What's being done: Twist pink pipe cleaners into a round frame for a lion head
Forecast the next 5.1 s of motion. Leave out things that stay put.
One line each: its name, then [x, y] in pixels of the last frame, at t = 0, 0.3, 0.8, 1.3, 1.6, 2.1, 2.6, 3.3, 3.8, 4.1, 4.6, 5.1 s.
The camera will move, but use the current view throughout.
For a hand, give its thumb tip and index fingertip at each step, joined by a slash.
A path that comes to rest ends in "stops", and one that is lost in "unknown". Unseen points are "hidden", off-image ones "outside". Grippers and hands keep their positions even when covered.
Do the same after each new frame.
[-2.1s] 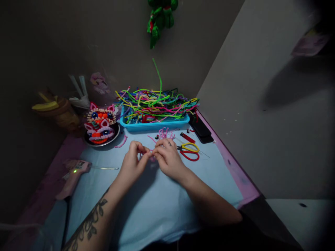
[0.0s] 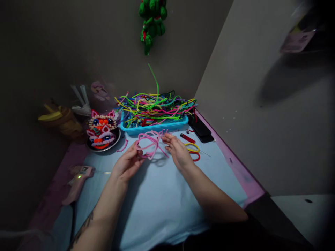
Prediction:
pink pipe cleaner ring: [148, 146] [149, 147] [152, 151] [150, 148] [153, 149] [150, 150] [156, 152] [152, 154] [150, 155] [147, 155] [147, 155] [148, 157]
pink pipe cleaner looped frame: [154, 144] [154, 145] [157, 147] [156, 145] [157, 146] [156, 147] [160, 147] [156, 150] [154, 151] [151, 154] stops
left hand: [141, 149]/[138, 142] [142, 150]/[139, 143] [146, 149]/[146, 150] [144, 147]/[144, 148] [147, 149]/[146, 150] [144, 146]/[143, 149] [149, 150]/[150, 149] [147, 151]/[147, 148] [144, 147]/[144, 153] [139, 147]/[141, 151] [143, 148]/[143, 144] [146, 150]/[149, 146]
right hand: [172, 135]/[165, 135] [158, 148]/[158, 147] [162, 148]/[163, 148] [162, 144]/[164, 145] [163, 143]/[165, 145] [162, 144]/[164, 147] [163, 142]/[164, 144] [160, 149]/[162, 151] [157, 152]/[159, 154] [152, 153]/[156, 156] [154, 152]/[156, 154] [155, 157]/[157, 158]

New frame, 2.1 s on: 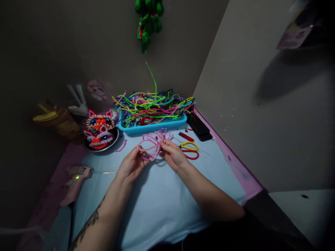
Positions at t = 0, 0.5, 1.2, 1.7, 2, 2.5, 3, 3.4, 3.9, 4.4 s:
pink pipe cleaner ring: [149, 149] [154, 151] [151, 153] [149, 154] stops
pink pipe cleaner looped frame: [154, 146] [158, 146] [154, 149] [152, 150] [150, 153] stops
left hand: [142, 145]/[141, 148] [147, 149]/[149, 148] [145, 150]/[146, 148] [143, 146]/[142, 152] [137, 146]/[139, 150] [141, 148]/[141, 143] [145, 150]/[147, 145] [145, 150]/[147, 144] [143, 151]/[143, 144] [143, 151]/[142, 144]
right hand: [160, 143]/[162, 146] [162, 141]/[163, 143] [158, 147]/[160, 150] [155, 151]/[158, 153] [150, 153]/[155, 155] [152, 151]/[155, 153] [153, 156]/[156, 158] [154, 155]/[158, 155] [154, 151]/[158, 153] [154, 151]/[158, 153]

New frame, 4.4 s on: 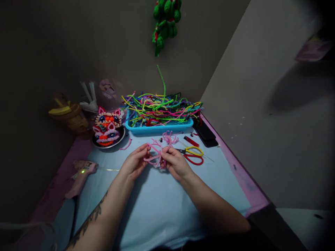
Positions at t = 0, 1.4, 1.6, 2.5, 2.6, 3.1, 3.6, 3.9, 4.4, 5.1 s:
pink pipe cleaner ring: [152, 155] [157, 158] [157, 158] [149, 151] [149, 151] [152, 154] [154, 154] [155, 153] [157, 152] [162, 148]
pink pipe cleaner looped frame: [157, 154] [160, 155] [160, 156] [155, 147] [155, 148] [157, 151] [158, 154] [159, 151] [161, 150] [165, 146]
left hand: [148, 151]/[148, 145] [155, 151]/[153, 147] [156, 151]/[153, 147] [141, 145]/[139, 145] [141, 146]/[139, 145] [145, 149]/[140, 146] [149, 151]/[146, 146] [148, 153]/[145, 147] [149, 153]/[148, 147] [157, 152]/[154, 149]
right hand: [161, 153]/[164, 155] [162, 152]/[161, 156] [162, 155]/[160, 158] [167, 149]/[165, 147] [163, 149]/[161, 146] [158, 154]/[163, 158] [159, 151]/[163, 156] [161, 148]/[164, 153] [163, 147]/[166, 151] [168, 144]/[169, 148]

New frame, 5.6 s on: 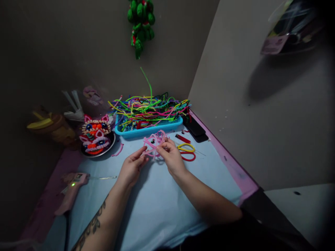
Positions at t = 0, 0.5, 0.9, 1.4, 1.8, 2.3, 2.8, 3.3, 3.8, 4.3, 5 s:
pink pipe cleaner ring: [152, 148] [152, 148] [148, 146] [149, 151] [146, 154] [147, 156] [145, 150] [146, 155] [148, 156] [151, 168] [143, 150]
pink pipe cleaner looped frame: [155, 146] [155, 146] [153, 147] [152, 148] [149, 152] [149, 153] [149, 148] [150, 154] [154, 156] [154, 167] [148, 149]
left hand: [149, 156]/[147, 148] [148, 156]/[146, 147] [144, 152]/[142, 146] [148, 156]/[145, 146] [148, 156]/[148, 158] [148, 156]/[146, 159] [146, 158]/[149, 158] [148, 159]/[148, 161] [151, 158]/[151, 165] [150, 161]/[149, 167] [147, 158]/[148, 163]
right hand: [157, 146]/[159, 149] [157, 146]/[159, 150] [164, 142]/[166, 139] [151, 155]/[149, 156] [152, 156]/[149, 157] [151, 157]/[149, 159] [152, 155]/[148, 152] [151, 156]/[150, 157] [152, 157]/[152, 159] [152, 163]/[150, 162] [150, 157]/[151, 157]

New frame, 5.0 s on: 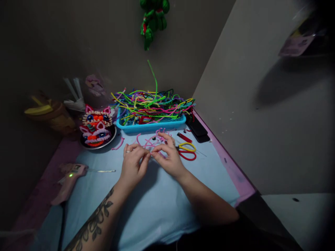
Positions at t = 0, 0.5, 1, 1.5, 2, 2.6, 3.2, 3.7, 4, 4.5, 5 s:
pink pipe cleaner ring: [146, 145] [148, 149] [154, 159] [152, 147] [155, 154] [152, 150] [150, 154] [149, 160] [151, 161] [151, 164] [155, 159]
pink pipe cleaner looped frame: [151, 145] [154, 149] [157, 158] [155, 145] [157, 151] [155, 148] [153, 151] [151, 160] [153, 160] [153, 163] [157, 159]
left hand: [149, 154]/[150, 159] [151, 153]/[150, 160] [151, 153]/[148, 161] [151, 152]/[151, 160] [155, 155]/[152, 162] [148, 149]/[148, 152] [149, 152]/[150, 154] [149, 152]/[147, 159] [150, 152]/[149, 160] [150, 152]/[149, 160] [154, 154]/[152, 162]
right hand: [152, 153]/[153, 153] [153, 154]/[152, 154] [157, 152]/[156, 151] [152, 149]/[152, 154] [152, 150]/[153, 155] [151, 155]/[149, 157] [151, 155]/[152, 159] [154, 154]/[146, 150] [154, 152]/[149, 154] [150, 157]/[150, 158] [153, 151]/[155, 158]

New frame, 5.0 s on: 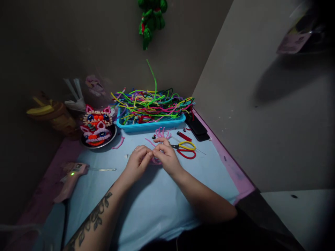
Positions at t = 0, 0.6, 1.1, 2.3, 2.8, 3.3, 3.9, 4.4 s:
pink pipe cleaner ring: [154, 158] [152, 162] [151, 161] [150, 162] [151, 159] [150, 162] [152, 159] [144, 143]
pink pipe cleaner looped frame: [156, 158] [154, 161] [154, 159] [153, 161] [153, 158] [153, 162] [155, 158] [150, 140]
left hand: [153, 153]/[152, 161] [151, 152]/[149, 159] [149, 151]/[147, 158] [149, 152]/[147, 159] [151, 154]/[149, 161] [149, 152]/[147, 159] [148, 149]/[147, 156] [138, 142]/[136, 143]
right hand: [153, 150]/[155, 157] [155, 150]/[151, 152] [152, 152]/[150, 151] [153, 151]/[149, 152] [153, 151]/[151, 154] [153, 151]/[150, 151] [155, 149]/[152, 142] [159, 140]/[156, 141]

